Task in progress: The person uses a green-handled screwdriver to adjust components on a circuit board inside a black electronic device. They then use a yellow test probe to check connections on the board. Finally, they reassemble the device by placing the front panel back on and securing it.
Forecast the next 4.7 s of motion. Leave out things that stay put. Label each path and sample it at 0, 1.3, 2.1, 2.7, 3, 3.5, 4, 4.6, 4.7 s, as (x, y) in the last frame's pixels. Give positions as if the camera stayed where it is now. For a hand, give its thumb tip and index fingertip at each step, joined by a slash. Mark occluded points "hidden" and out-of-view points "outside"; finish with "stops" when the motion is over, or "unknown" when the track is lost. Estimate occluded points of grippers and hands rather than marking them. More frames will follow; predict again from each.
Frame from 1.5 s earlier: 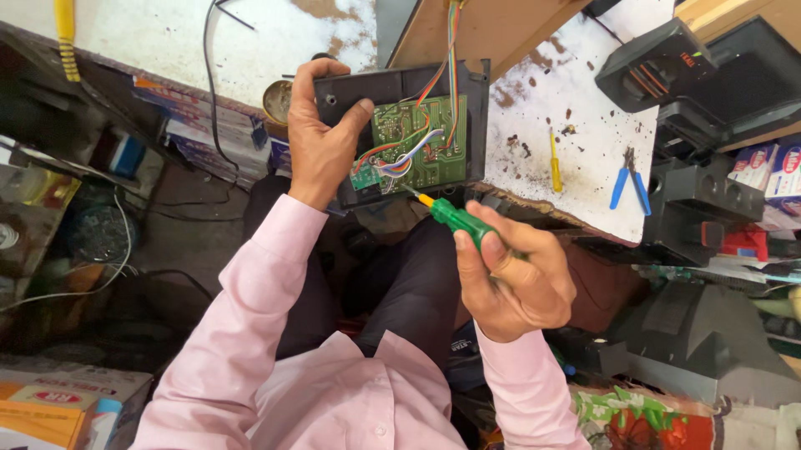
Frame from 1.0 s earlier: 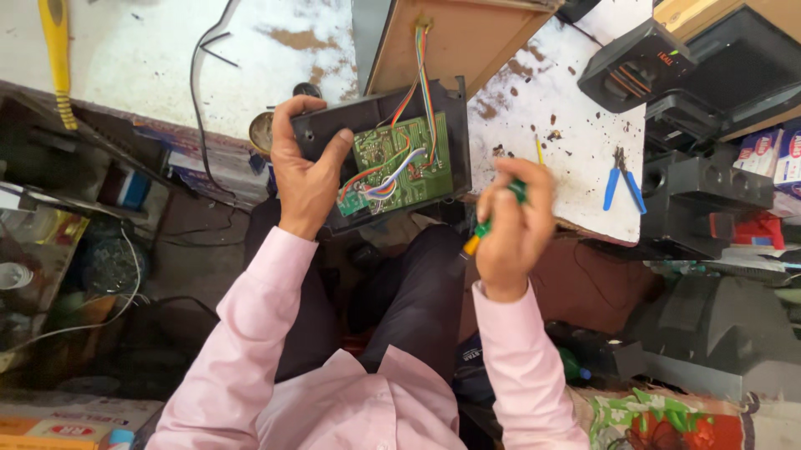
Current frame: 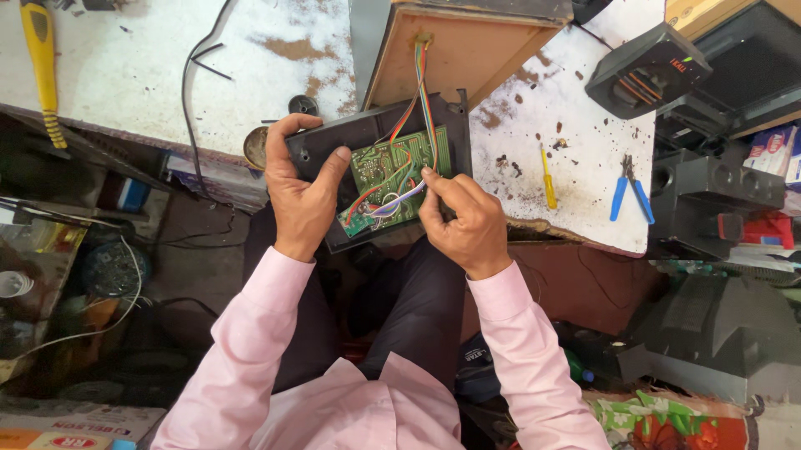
black plastic panel with green circuit board: (382, 170) (376, 161) (362, 161) (357, 164) (359, 166) (363, 166) stops
green-handled screwdriver: (446, 207) (536, 158) (433, 177) (425, 175) (419, 188) (418, 188) (446, 182) (480, 222) (476, 216)
left hand: (345, 150)/(315, 124) (341, 138)/(309, 116) (325, 141)/(290, 113) (323, 141)/(288, 113) (325, 140)/(290, 112) (328, 143)/(294, 116) (328, 146)/(293, 120) (331, 147)/(300, 120) (332, 148)/(301, 122)
right hand: (431, 186)/(425, 168) (520, 149)/(524, 149) (404, 157)/(404, 153) (397, 155)/(401, 152) (394, 166)/(398, 159) (395, 171)/(399, 168) (422, 173)/(421, 142) (497, 243)/(544, 225) (492, 236)/(535, 222)

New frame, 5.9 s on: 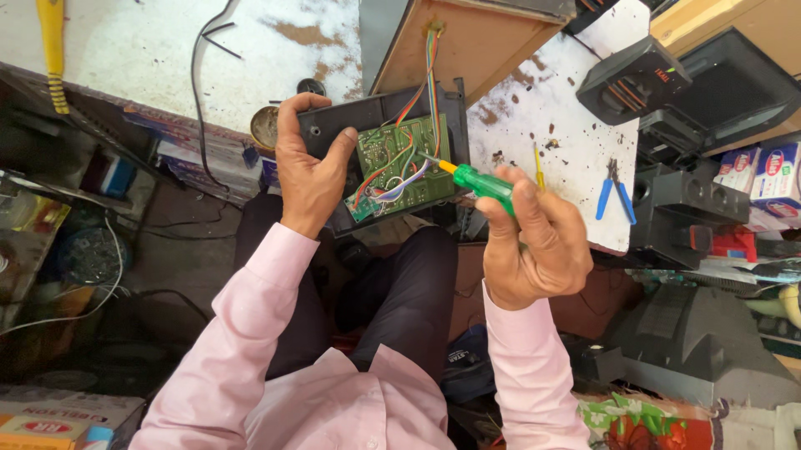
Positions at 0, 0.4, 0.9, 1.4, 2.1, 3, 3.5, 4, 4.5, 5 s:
black plastic panel with green circuit board: (384, 156) (386, 157) (390, 159) (397, 161) (406, 163) (397, 160) (395, 162) (390, 163) (388, 165) (394, 168)
green-handled screwdriver: (476, 181) (479, 180) (484, 169) (500, 180) (514, 181) (489, 176) (485, 176) (479, 175) (472, 187) (534, 222)
left hand: (352, 131)/(325, 104) (352, 132)/(326, 106) (356, 133)/(330, 108) (364, 136)/(339, 113) (375, 138)/(349, 114) (366, 136)/(339, 111) (361, 136)/(335, 111) (358, 137)/(331, 112) (356, 139)/(329, 114) (352, 146)/(328, 110)
right hand: (486, 199)/(525, 179) (486, 190)/(525, 185) (502, 188)/(535, 190) (500, 195)/(545, 194) (514, 197)/(550, 201) (494, 192)/(527, 196) (494, 186)/(527, 200) (481, 185)/(516, 191) (485, 186)/(521, 205) (525, 216)/(574, 180)

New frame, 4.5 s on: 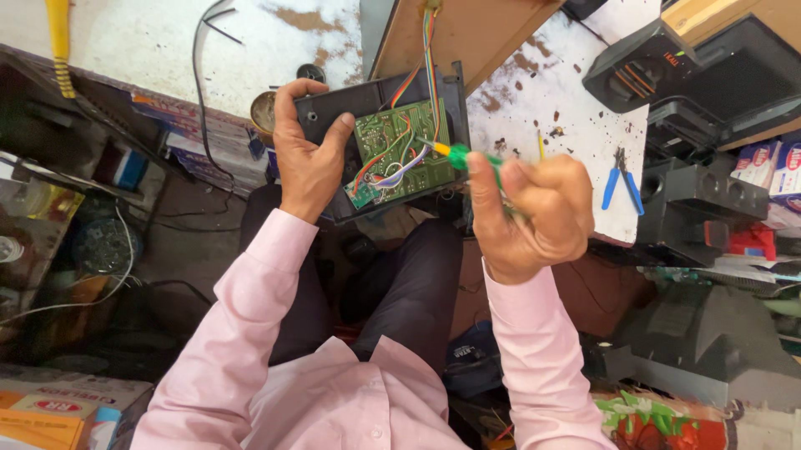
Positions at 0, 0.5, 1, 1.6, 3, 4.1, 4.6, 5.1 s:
black plastic panel with green circuit board: (383, 144) (389, 147) (389, 144) (382, 140) (376, 132) (380, 133) (385, 128) (399, 119)
green-handled screwdriver: (463, 157) (529, 194) (377, 197) (378, 180) (363, 166) (413, 169) (556, 146) (539, 132)
left hand: (351, 116)/(322, 90) (346, 124)/(320, 85) (334, 136)/(320, 90) (320, 135)/(315, 79) (339, 174)/(308, 70) (354, 173)/(331, 78) (357, 168)/(336, 78) (365, 163)/(337, 70)
right hand: (477, 157)/(512, 174) (518, 188)/(570, 149) (371, 206)/(359, 172) (359, 195)/(360, 161) (351, 173)/(354, 148) (407, 177)/(409, 140) (543, 146)/(541, 144) (524, 134)/(534, 143)

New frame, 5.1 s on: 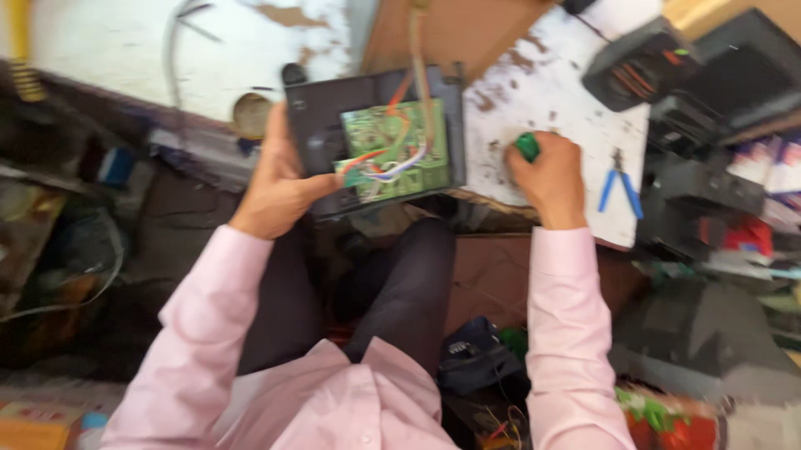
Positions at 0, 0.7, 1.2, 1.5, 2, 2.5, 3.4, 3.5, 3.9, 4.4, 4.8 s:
black plastic panel with green circuit board: (377, 139) (359, 135) (336, 134) (329, 139) (338, 142) (349, 145) (346, 142) (347, 142) (353, 146) (351, 138) (331, 136)
green-handled screwdriver: (527, 146) (384, 141) (301, 133) (296, 130) (301, 133) (290, 153) (531, 146) (537, 148) (505, 155) (453, 152) (301, 129)
left hand: (342, 184)/(311, 89) (320, 178)/(283, 75) (298, 178)/(265, 78) (295, 179)/(256, 75) (302, 184)/(273, 86) (326, 188)/(288, 95) (315, 189)/(283, 89) (316, 186)/(280, 83) (321, 185)/(254, 72) (313, 183)/(253, 62) (297, 180)/(225, 59)
right hand: (511, 148)/(522, 157) (348, 150)/(342, 143) (288, 151)/(299, 147) (288, 153)/(300, 154) (306, 153)/(311, 150) (312, 163)/(315, 158) (511, 156)/(515, 154) (517, 157)/(522, 150) (483, 159)/(501, 173) (410, 162)/(414, 157) (295, 157)/(305, 155)

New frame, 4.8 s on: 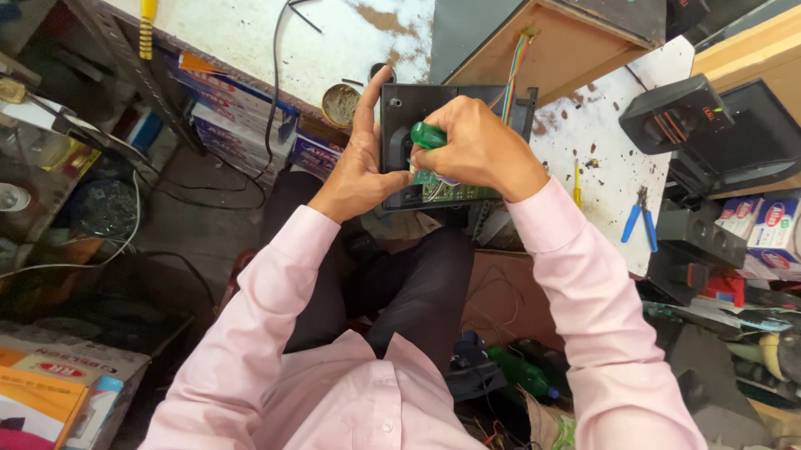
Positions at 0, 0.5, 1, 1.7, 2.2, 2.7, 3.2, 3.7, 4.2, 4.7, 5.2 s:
green-handled screwdriver: (429, 136) (415, 126) (417, 128) (532, 207) (490, 191) (479, 193) (471, 199) (482, 201) (470, 200) (472, 202) (465, 196)
right hand: (420, 159)/(425, 158) (411, 163)/(412, 158) (410, 166)/(414, 161) (528, 214)/(597, 200) (486, 199)/(538, 185) (449, 193)/(534, 185) (470, 218)/(513, 201) (480, 204)/(522, 198) (481, 217)/(504, 209) (469, 219)/(515, 224) (472, 211)/(515, 227)

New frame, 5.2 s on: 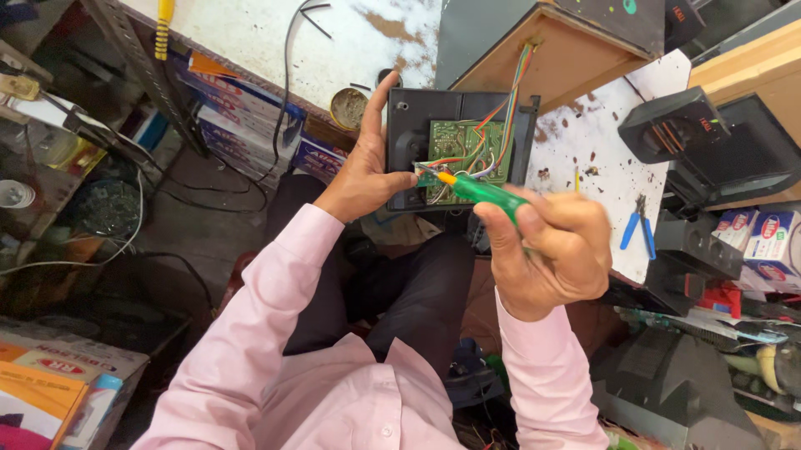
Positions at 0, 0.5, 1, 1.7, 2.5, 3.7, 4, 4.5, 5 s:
black plastic panel with green circuit board: (458, 150) (455, 142) (452, 137) (436, 124) (446, 127) (452, 139) (454, 145) (454, 157) (453, 150)
green-handled screwdriver: (473, 189) (464, 168) (465, 165) (438, 147) (457, 155) (453, 156) (462, 165) (471, 196) (559, 214)
left hand: (414, 185)/(394, 71) (414, 176)/(390, 62) (410, 171)/(390, 59) (396, 162)/(375, 52) (406, 163)/(383, 51) (411, 169)/(384, 61) (412, 177)/(386, 68) (418, 187)/(392, 80) (419, 190)/(400, 86)
right hand: (480, 203)/(522, 218) (468, 193)/(511, 203) (469, 188)/(518, 186) (465, 172)/(497, 166) (467, 179)/(506, 181) (465, 173)/(490, 176) (472, 186)/(498, 186) (447, 210)/(485, 208) (552, 219)/(611, 196)

